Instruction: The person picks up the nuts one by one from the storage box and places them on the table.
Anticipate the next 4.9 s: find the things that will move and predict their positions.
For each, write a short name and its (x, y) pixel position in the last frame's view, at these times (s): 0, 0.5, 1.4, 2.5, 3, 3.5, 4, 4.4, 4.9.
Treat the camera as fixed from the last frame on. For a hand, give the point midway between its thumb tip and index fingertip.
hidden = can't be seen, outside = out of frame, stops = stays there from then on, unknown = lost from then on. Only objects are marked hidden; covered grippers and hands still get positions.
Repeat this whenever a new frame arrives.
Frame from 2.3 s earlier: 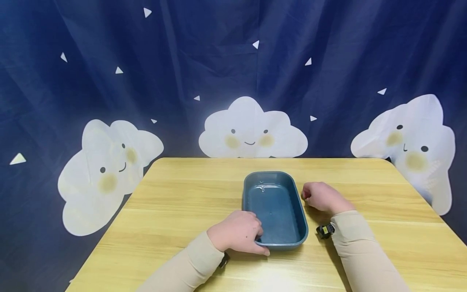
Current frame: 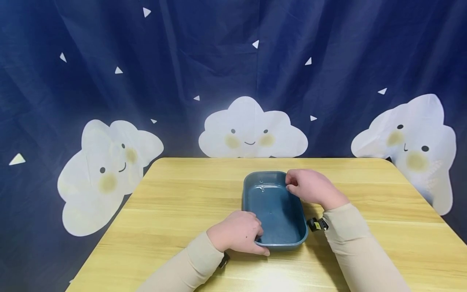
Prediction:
right hand: (287, 187) (275, 188) (263, 193) (268, 201) (270, 203) (271, 206) (268, 199) (269, 196) (279, 191)

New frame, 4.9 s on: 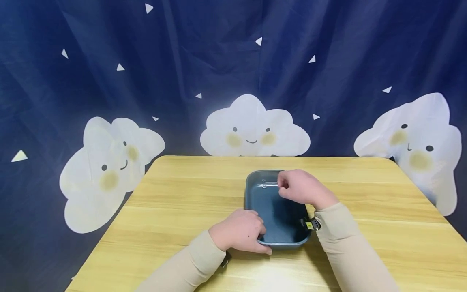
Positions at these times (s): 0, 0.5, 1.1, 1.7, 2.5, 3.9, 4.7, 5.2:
right hand: (281, 190) (292, 186) (308, 193) (312, 199) (306, 189) (270, 192) (260, 192) (263, 196)

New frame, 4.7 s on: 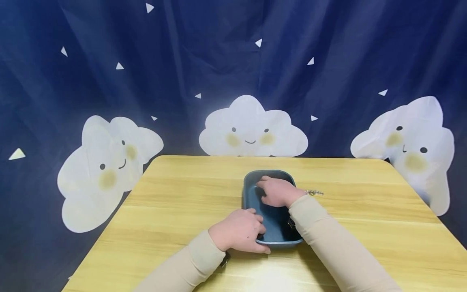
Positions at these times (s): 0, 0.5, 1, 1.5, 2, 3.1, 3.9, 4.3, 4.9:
right hand: (259, 192) (262, 196) (267, 200) (267, 203) (265, 197) (290, 191) (314, 193) (314, 196) (314, 197)

